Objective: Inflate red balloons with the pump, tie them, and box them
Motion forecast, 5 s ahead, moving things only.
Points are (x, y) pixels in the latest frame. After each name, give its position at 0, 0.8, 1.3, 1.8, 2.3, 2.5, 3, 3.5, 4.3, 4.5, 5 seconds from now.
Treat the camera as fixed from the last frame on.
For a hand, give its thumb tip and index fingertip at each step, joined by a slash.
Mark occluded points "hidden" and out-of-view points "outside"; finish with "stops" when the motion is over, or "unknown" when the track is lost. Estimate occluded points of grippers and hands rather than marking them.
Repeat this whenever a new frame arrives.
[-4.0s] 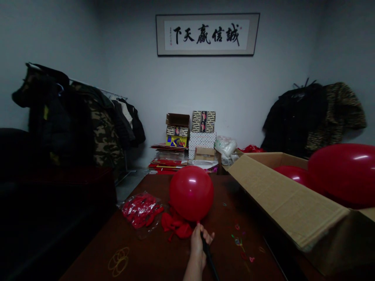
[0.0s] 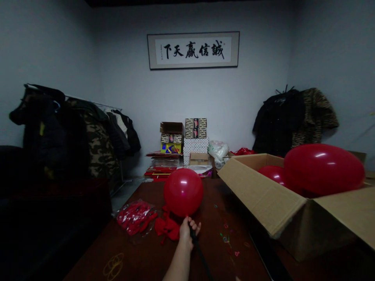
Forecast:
inflated red balloon: (183, 192) (186, 194) (188, 193) (181, 194) (186, 196) (183, 198) (191, 190) (174, 204) (193, 197) (191, 198) (185, 202)
blue and black hand pump: hidden (203, 261) (216, 259) (207, 252) (215, 255) stops
left hand: (189, 215)/(189, 221) (188, 216)/(190, 221) (187, 211)/(186, 220) (186, 216)/(186, 224) (186, 220)/(185, 225) (186, 218)/(185, 221) (185, 210)/(189, 210) (197, 211)/(197, 209) (202, 213)/(203, 214) (202, 214)/(203, 213) (201, 218)/(203, 216)

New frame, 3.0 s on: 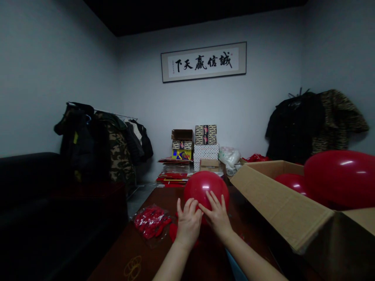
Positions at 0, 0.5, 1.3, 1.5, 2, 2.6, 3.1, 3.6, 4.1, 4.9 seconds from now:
inflated red balloon: (206, 196) (190, 209) (208, 202) (205, 204) (200, 208) (208, 206) (207, 205) (208, 203) (210, 203) (207, 203)
left hand: (202, 215)/(205, 215) (212, 217)/(213, 215) (218, 220)/(218, 220) (217, 221)/(218, 220) (217, 225)/(218, 223) (228, 230)/(228, 228) (228, 230)/(227, 227) (225, 227)/(224, 227) (222, 224)/(221, 225) (221, 223)/(221, 226)
right hand: (205, 213)/(199, 205) (217, 220)/(209, 202) (239, 230)/(226, 211) (238, 230)/(225, 211) (242, 237)/(230, 218) (251, 241)/(238, 223) (246, 233)/(240, 231) (244, 230)/(242, 233) (240, 231)/(236, 230) (244, 230)/(242, 233)

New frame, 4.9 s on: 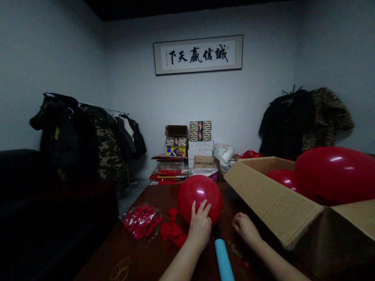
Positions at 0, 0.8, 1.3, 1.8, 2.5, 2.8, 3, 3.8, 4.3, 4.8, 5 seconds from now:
inflated red balloon: (200, 202) (201, 202) (201, 203) (202, 203) (204, 203) (205, 202) (206, 203) (190, 205) (193, 201) (188, 201) (189, 201)
left hand: (213, 222)/(213, 225) (215, 221)/(215, 222) (215, 221)/(215, 221) (209, 216)/(211, 219) (209, 221)/(211, 224) (209, 220)/(211, 221) (208, 219)/(210, 219) (195, 211)/(199, 210) (190, 206)/(193, 207) (191, 205)/(196, 205) (191, 206)/(194, 207)
right hand: (236, 227)/(235, 230) (220, 218)/(219, 220) (215, 218)/(215, 219) (216, 218)/(214, 214) (230, 228)/(228, 229) (221, 219)/(216, 212) (211, 219)/(206, 214) (199, 210)/(197, 208) (203, 206)/(201, 206) (201, 213)/(202, 214) (204, 215)/(204, 216)

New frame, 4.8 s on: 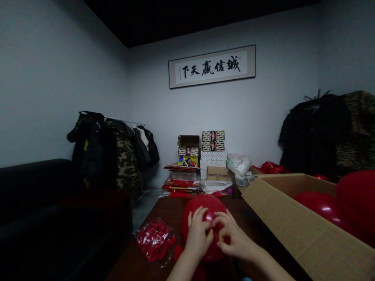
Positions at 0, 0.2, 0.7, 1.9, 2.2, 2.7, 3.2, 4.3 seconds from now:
inflated red balloon: (206, 227) (207, 227) (212, 230) (220, 231) (219, 232) (216, 232) (212, 233) (208, 236)
small rubber band: (216, 234) (217, 234) hidden hidden hidden hidden (206, 233) (208, 225)
left hand: (209, 233)/(215, 233) (209, 233)/(213, 235) (213, 236)/(217, 238) (206, 229)/(209, 224) (209, 234)/(213, 235) (210, 231)/(211, 228) (202, 241)/(202, 242) (198, 223)/(204, 230)
right hand: (221, 245)/(222, 247) (225, 248)/(225, 250) (218, 224)/(213, 220) (211, 232)/(210, 231) (211, 235)/(209, 234) (209, 235)/(207, 233) (212, 234)/(208, 231) (213, 224)/(212, 224)

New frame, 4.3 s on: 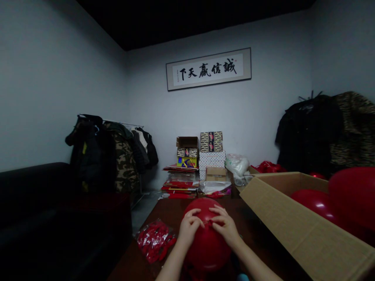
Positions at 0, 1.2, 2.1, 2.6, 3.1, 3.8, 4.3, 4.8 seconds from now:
inflated red balloon: (207, 234) (209, 232) (211, 233) (210, 229) (211, 232) (215, 237) (200, 237) (202, 236)
small rubber band: (207, 224) hidden hidden hidden (210, 220) (212, 216) (208, 221) (211, 220)
left hand: (197, 222)/(203, 229) (204, 230)/(208, 223) (202, 225)/(205, 226) (204, 226)/(208, 228) (204, 226)/(209, 227) (201, 222)/(206, 224) (201, 223)/(205, 223) (204, 225)/(208, 227)
right hand: (212, 223)/(210, 223) (207, 228)/(205, 229) (206, 229)/(204, 220) (207, 225)/(207, 225) (213, 215)/(211, 216) (220, 215)/(221, 215) (212, 215)/(213, 221) (216, 218)/(215, 217)

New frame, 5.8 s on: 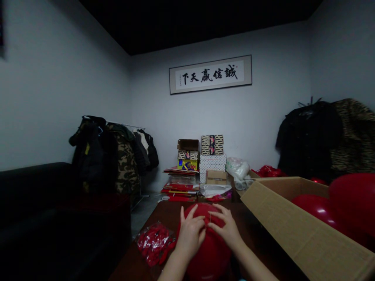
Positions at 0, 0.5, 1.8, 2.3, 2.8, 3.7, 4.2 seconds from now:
inflated red balloon: (204, 240) (206, 241) (216, 239) (209, 222) (204, 234) (200, 247) (206, 241)
left hand: (204, 229)/(208, 229) (203, 229)/(207, 230) (201, 225)/(203, 226) (199, 221)/(201, 224) (197, 222)/(199, 224) (205, 233)/(211, 231) (208, 233)/(213, 230)
right hand: (209, 224)/(209, 213) (209, 232)/(203, 221) (207, 226)/(205, 224) (207, 223)/(205, 221) (209, 223)/(207, 221) (210, 233)/(206, 230) (214, 229)/(208, 227)

